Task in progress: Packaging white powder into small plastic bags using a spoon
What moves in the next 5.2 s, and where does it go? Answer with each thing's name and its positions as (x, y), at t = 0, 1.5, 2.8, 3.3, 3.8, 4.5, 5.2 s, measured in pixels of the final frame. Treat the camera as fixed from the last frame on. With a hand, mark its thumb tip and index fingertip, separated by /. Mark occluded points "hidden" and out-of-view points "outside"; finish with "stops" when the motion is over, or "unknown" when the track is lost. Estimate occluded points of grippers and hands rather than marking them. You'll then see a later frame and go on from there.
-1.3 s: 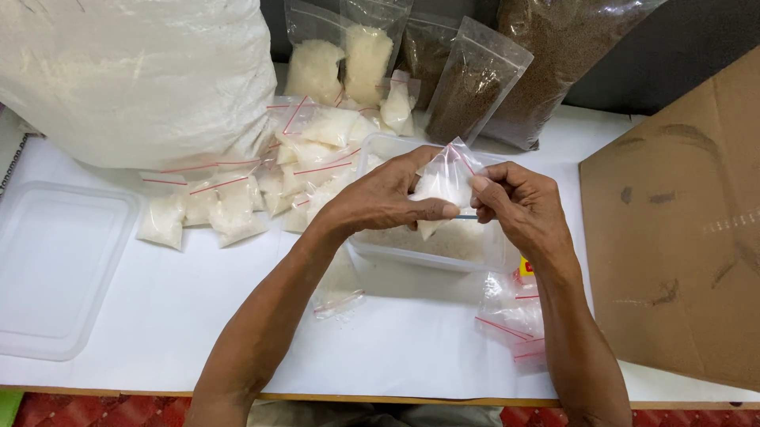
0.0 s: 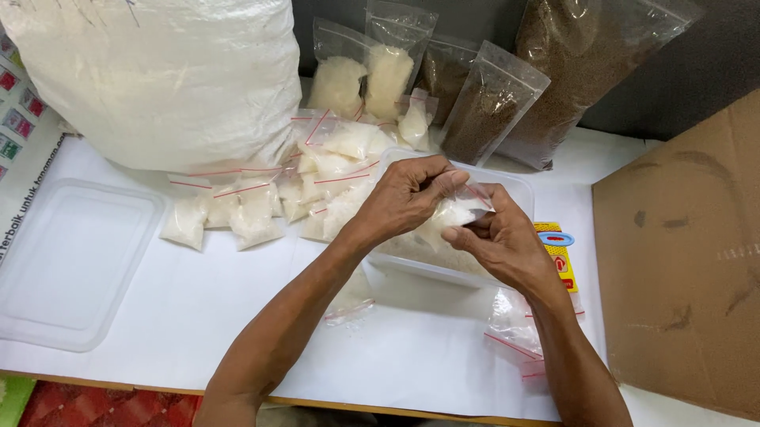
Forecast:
small zip bag filled with white powder: (455, 216) (347, 154) (362, 159) stops
small clear zip bag with red seal: hidden hidden hidden (541, 323) (492, 212) (466, 183) (465, 180)
left hand: (460, 174)/(455, 193) (352, 148)/(347, 112) (470, 347)/(475, 352) (515, 313)/(518, 314) (467, 211)/(474, 214) (467, 193)/(475, 197) (472, 189)/(468, 191)
right hand: (448, 232)/(460, 202) (438, 246)/(443, 194) (476, 233)/(462, 217) (524, 215)/(486, 210) (522, 195)/(525, 181) (463, 211)/(475, 187) (474, 202)/(468, 188)

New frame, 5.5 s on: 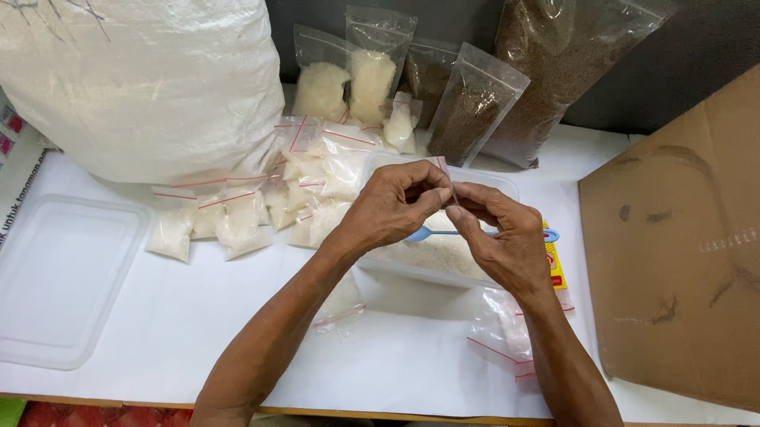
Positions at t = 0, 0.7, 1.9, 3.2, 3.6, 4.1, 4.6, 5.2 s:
small clear zip bag with red seal: (444, 183) (451, 185) (458, 190) (461, 191) (465, 189) (465, 192) (465, 187) (463, 195)
left hand: (443, 192)/(450, 192) (445, 181)/(442, 154) (450, 190)/(449, 179) (450, 188)/(462, 183) (456, 195)/(462, 182) (454, 192)/(463, 182) (445, 192)/(458, 178) (440, 197)/(442, 162)
right hand: (451, 208)/(450, 186) (463, 198)/(461, 191) (459, 202)/(457, 192) (468, 200)/(465, 188) (462, 201)/(465, 189) (464, 202)/(466, 190) (467, 202)/(474, 187) (461, 192)/(458, 199)

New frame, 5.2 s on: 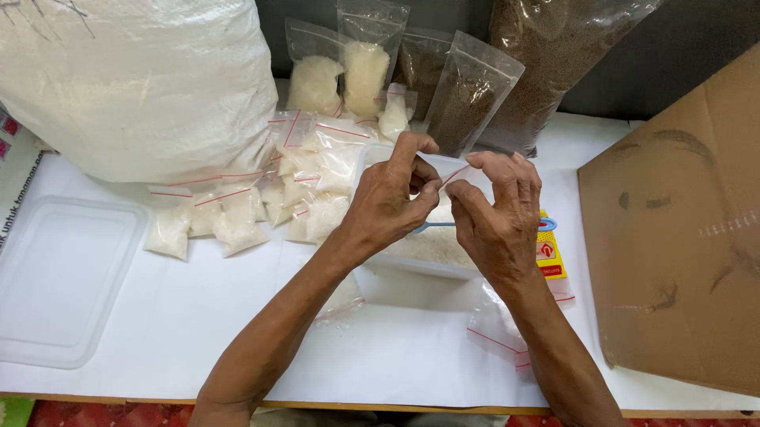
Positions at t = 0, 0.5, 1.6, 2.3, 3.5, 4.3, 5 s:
small clear zip bag with red seal: (457, 185) (441, 185) (449, 201) (434, 197) (425, 206) (417, 181) (418, 180)
blue plastic spoon: (454, 224) (454, 224) (454, 224) (454, 224) (454, 224) (454, 224) (486, 231)
left hand: (434, 187)/(435, 152) (425, 169)/(428, 136) (451, 250)/(457, 152) (438, 215)/(453, 161) (437, 231)/(438, 204) (437, 195)/(425, 165) (441, 196)/(421, 167)
right hand: (455, 182)/(453, 189) (443, 194)/(441, 208) (449, 220)/(448, 217) (434, 208)/(430, 205) (451, 213)/(436, 224) (472, 231)/(464, 219) (508, 234)/(517, 254)

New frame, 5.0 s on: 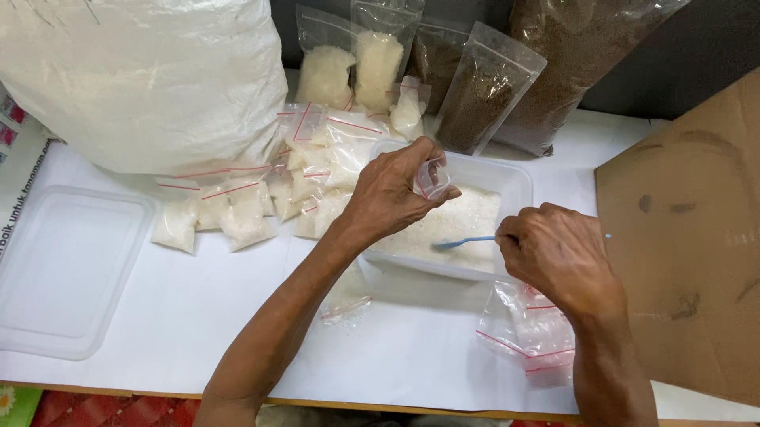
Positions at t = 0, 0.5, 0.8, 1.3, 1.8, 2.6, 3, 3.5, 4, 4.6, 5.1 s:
small clear zip bag with red seal: (432, 178) (431, 181) (429, 180) (420, 172) (425, 189) (423, 183) (423, 183) (424, 183) (420, 175) (424, 189) (422, 199)
blue plastic spoon: (511, 238) (533, 217) (473, 208) (494, 209) (541, 199) (542, 206) (477, 218) (468, 222) (479, 218) (535, 206) (496, 207)
left hand: (456, 195)/(436, 165) (446, 191)/(430, 162) (434, 188)/(433, 159) (439, 187)/(428, 155) (408, 196)/(420, 171) (409, 192)/(422, 163) (421, 189)/(424, 164) (424, 188)/(426, 164) (426, 187)/(425, 159) (409, 196)/(420, 169) (401, 200)/(417, 184)
right hand: (523, 236)/(532, 257) (529, 215)/(529, 230) (467, 211)/(460, 215) (489, 210)/(477, 205) (544, 203)/(530, 199) (528, 203)/(520, 201) (471, 221)/(462, 221) (454, 226)/(443, 223) (470, 220)/(457, 215) (533, 207)/(519, 203) (484, 209)/(475, 199)

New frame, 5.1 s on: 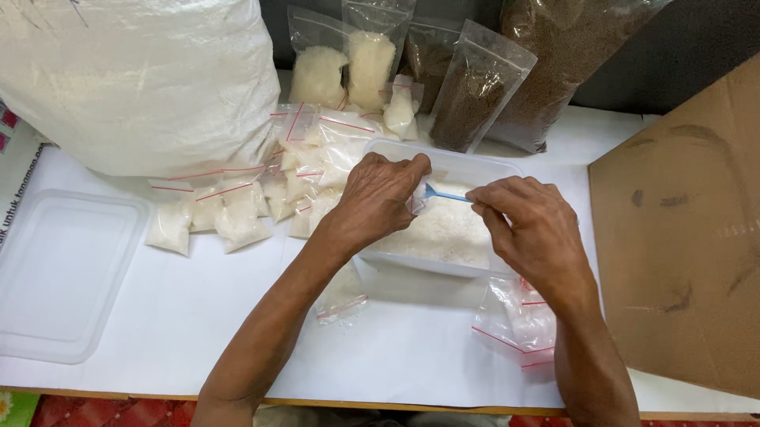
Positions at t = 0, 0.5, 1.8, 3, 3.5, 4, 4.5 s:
small clear zip bag with red seal: (417, 197) (418, 188) (414, 177) (418, 184) (418, 183) (417, 181) (418, 175)
blue plastic spoon: (487, 203) (545, 203) (506, 193) (497, 217) (475, 201) (466, 202) (499, 192)
left hand: (395, 199)/(411, 182) (406, 192)/(415, 167) (414, 184)/(418, 157) (408, 191)/(415, 163) (411, 191)/(418, 165) (416, 189)/(417, 163) (422, 188)/(423, 159)
right hand: (477, 206)/(469, 196) (542, 199)/(526, 200) (499, 192)/(490, 190) (494, 216)/(479, 218) (470, 201)/(464, 201) (461, 202)/(452, 201) (491, 189)/(480, 187)

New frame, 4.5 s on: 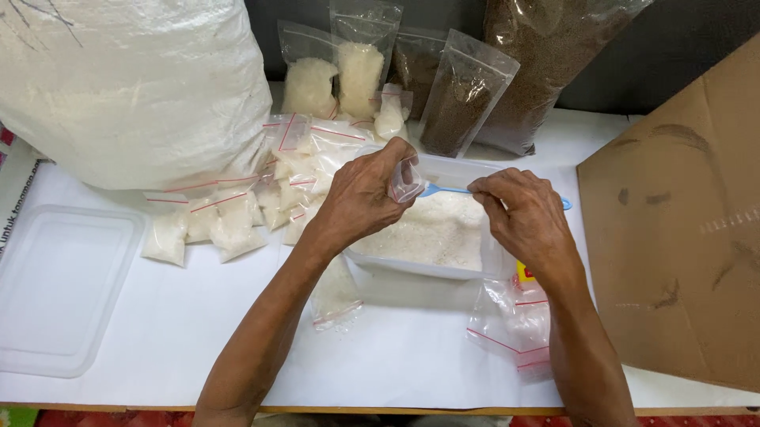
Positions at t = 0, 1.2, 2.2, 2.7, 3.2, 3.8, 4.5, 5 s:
small clear zip bag with red seal: (406, 180) (408, 188) (407, 184) (409, 208) (410, 205) (408, 191) (408, 193) (409, 211)
blue plastic spoon: (487, 195) (472, 234) (461, 202) (506, 188) (497, 201) (457, 235) (465, 201) (497, 189)
left hand: (411, 193)/(411, 165) (403, 199)/(409, 169) (408, 198)/(408, 166) (408, 229)/(410, 198) (415, 218)/(404, 187) (406, 204)/(406, 176) (409, 208)/(409, 177) (409, 232)/(409, 201)
right hand: (479, 192)/(469, 191) (464, 232)/(462, 243) (459, 203)/(449, 202) (505, 185)/(491, 185) (494, 196)/(479, 204) (448, 238)/(447, 245) (459, 201)/(452, 200) (495, 187)/(482, 186)

